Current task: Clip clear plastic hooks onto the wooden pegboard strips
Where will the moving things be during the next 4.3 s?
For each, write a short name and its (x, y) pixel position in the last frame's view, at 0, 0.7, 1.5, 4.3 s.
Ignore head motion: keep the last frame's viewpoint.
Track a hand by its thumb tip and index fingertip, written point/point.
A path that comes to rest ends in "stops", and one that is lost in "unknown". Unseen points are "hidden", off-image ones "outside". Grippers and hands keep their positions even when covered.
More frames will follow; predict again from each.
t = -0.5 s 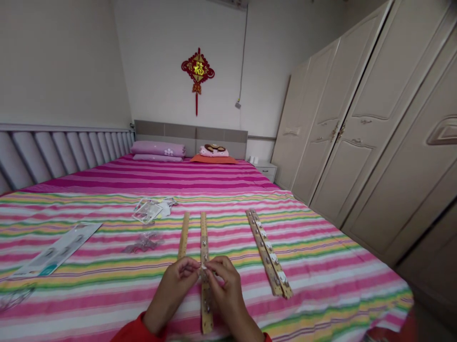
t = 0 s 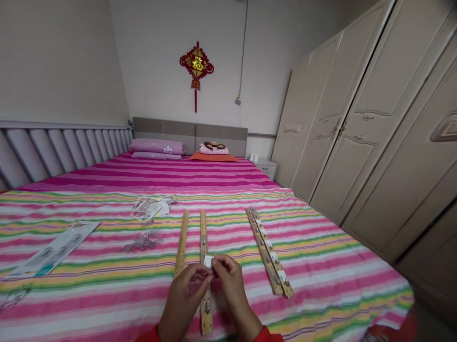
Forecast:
small plastic hook with white backing: (208, 261) (205, 243) (204, 226) (203, 228)
left hand: (209, 274)/(208, 272) (206, 245)/(204, 246) (204, 225)/(201, 227) (147, 261)/(145, 260)
right hand: (212, 259)/(211, 260) (208, 243)/(208, 242) (205, 227)/(203, 224) (214, 291)/(216, 282)

